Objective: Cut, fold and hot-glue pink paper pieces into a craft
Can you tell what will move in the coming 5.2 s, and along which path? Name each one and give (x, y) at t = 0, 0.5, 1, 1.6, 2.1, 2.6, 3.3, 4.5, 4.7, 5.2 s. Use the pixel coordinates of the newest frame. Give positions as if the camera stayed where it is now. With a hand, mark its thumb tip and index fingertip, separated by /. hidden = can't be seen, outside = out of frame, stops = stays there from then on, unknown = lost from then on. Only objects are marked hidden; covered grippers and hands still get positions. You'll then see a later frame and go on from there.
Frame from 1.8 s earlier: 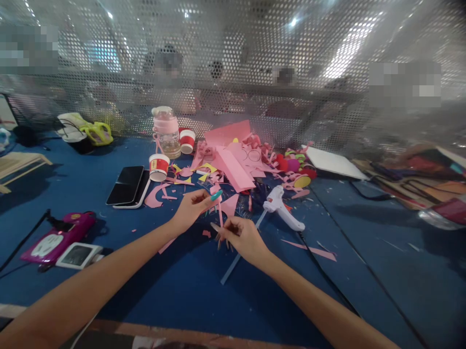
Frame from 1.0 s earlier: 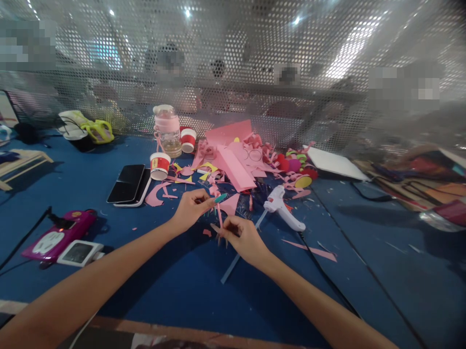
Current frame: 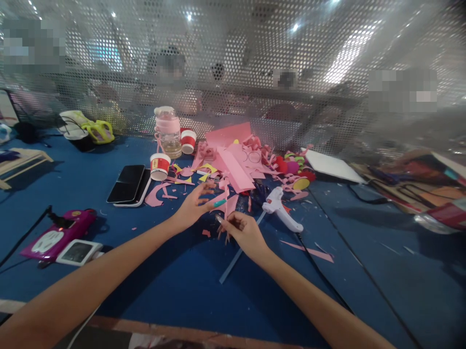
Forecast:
pink paper stick with curled strips: (226, 202) (235, 194) (230, 195) (229, 199) (224, 202) (228, 203) (221, 201) (226, 198) (218, 199) (215, 189)
left hand: (219, 202)/(216, 183) (213, 200)/(218, 188) (211, 198)/(218, 187) (223, 202)/(227, 197) (229, 220)/(230, 195) (235, 242)/(217, 185) (219, 209)/(217, 216) (225, 211)/(225, 210) (225, 209)/(225, 214) (225, 203)/(223, 204)
right hand: (219, 220)/(225, 227) (224, 214)/(224, 223) (221, 217)/(218, 228) (219, 217)/(219, 228) (217, 223)/(213, 222) (218, 220)/(221, 225) (219, 226)/(225, 234) (221, 217)/(225, 225) (218, 220)/(223, 223) (278, 222)/(282, 208)

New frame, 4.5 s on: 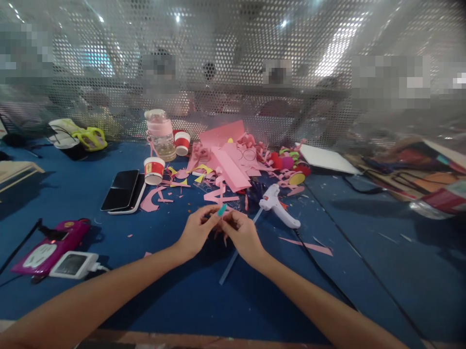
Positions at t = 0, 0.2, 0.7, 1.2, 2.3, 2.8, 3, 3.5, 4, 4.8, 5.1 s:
white hot glue gun: (276, 203) (276, 203) (273, 199) (272, 191) (249, 207) (249, 207) (249, 207) (249, 207) (249, 207) (269, 190) (266, 197)
pink paper stick with curled strips: (221, 198) (214, 199) (210, 189) (209, 189) (215, 192) (215, 193) (216, 193) (216, 193) (216, 193) (217, 191) (222, 193)
left hand: (220, 212)/(221, 211) (221, 209)/(222, 215) (220, 204)/(219, 204) (219, 201)/(215, 208) (222, 209)/(220, 213) (222, 209)/(220, 213) (222, 209)/(220, 213) (222, 209)/(220, 214) (222, 209)/(220, 215) (222, 207)/(222, 215) (223, 216)/(222, 225)
right hand: (217, 218)/(222, 225) (214, 221)/(220, 224) (275, 218)/(279, 204) (265, 198)/(261, 199) (246, 217)/(242, 216) (244, 217)/(243, 217) (244, 217)/(243, 216) (244, 217)/(243, 216) (246, 217)/(243, 215) (269, 200)/(267, 196) (283, 199)/(277, 187)

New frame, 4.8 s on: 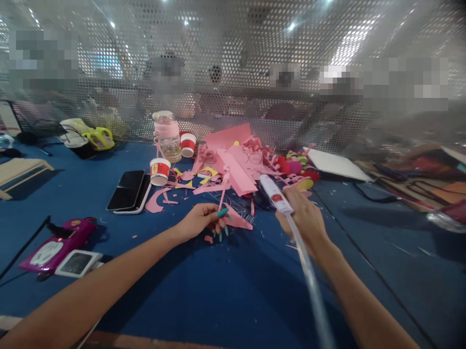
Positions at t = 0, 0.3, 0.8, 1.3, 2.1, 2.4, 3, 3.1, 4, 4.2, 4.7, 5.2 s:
white hot glue gun: (277, 196) (273, 203) (283, 205) stops
pink paper stick with curled strips: (223, 195) (228, 198) (231, 205) (221, 196) stops
left hand: (228, 212)/(227, 220) (230, 222)/(227, 231) (219, 239)/(216, 249) (222, 215)/(223, 218) (227, 215)/(227, 219) (227, 213)/(226, 218) (226, 211)/(225, 217) stops
right hand: (277, 207)/(274, 202) (290, 206)/(284, 193) (218, 220)/(221, 205) (235, 206)/(242, 205) (241, 205)/(237, 204) (240, 206)/(240, 210) (245, 201)/(248, 204) (244, 202)/(247, 207) (236, 211)/(229, 217) (236, 212)/(225, 214) stops

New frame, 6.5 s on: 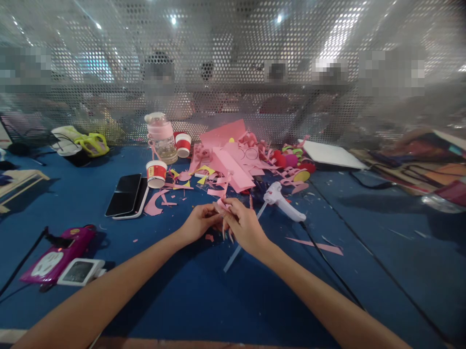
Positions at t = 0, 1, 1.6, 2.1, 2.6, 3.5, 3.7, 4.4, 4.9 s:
left hand: (228, 215)/(226, 219) (224, 211)/(223, 219) (227, 217)/(223, 226) (221, 217)/(209, 206) (212, 204)/(213, 209) (221, 209)/(206, 212) (220, 207)/(204, 212) (219, 203)/(204, 211) (219, 207)/(207, 198)
right hand: (219, 208)/(216, 204) (231, 200)/(228, 202) (219, 213)/(212, 216) (228, 205)/(227, 203) (219, 212)/(218, 212) stops

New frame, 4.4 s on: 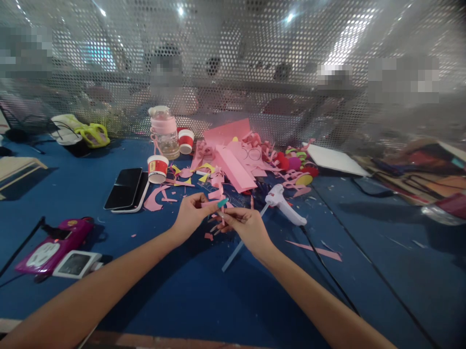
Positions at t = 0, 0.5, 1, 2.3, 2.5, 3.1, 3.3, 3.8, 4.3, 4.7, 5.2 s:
left hand: (222, 203)/(205, 210) (221, 207)/(208, 197) (224, 212)/(225, 193) (221, 206)/(213, 185) (223, 207)/(219, 188) (222, 209)/(218, 188) (223, 211)/(218, 188) (223, 209)/(213, 185) (221, 204)/(213, 205) (215, 199)/(209, 204) (218, 201)/(208, 208)

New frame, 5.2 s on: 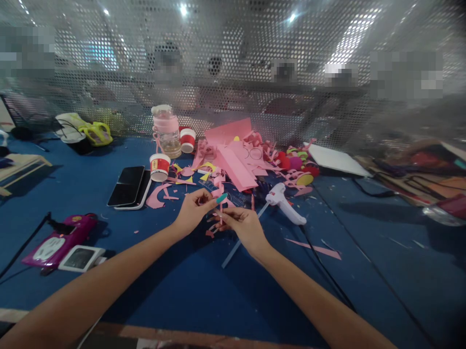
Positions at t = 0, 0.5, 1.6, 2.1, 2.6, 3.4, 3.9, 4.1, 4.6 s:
pink paper stick with curled strips: (221, 196) (221, 196) (219, 195) (219, 196) (218, 196) (226, 194) (230, 191) (229, 191) (226, 193)
left hand: (220, 198)/(210, 206) (222, 201)/(212, 207) (221, 202)/(207, 204) (221, 201)/(209, 196) (223, 202)/(209, 199) (211, 189)/(207, 196) (211, 201)/(208, 185) (216, 203)/(212, 191) (211, 197)/(213, 195)
right hand: (218, 213)/(215, 211) (219, 215)/(217, 212) (218, 215)/(217, 212) (217, 217)/(216, 212) (217, 216)/(217, 214) (223, 210)/(222, 206) (226, 207)/(225, 203) (226, 208)/(225, 205) (224, 209)/(222, 205)

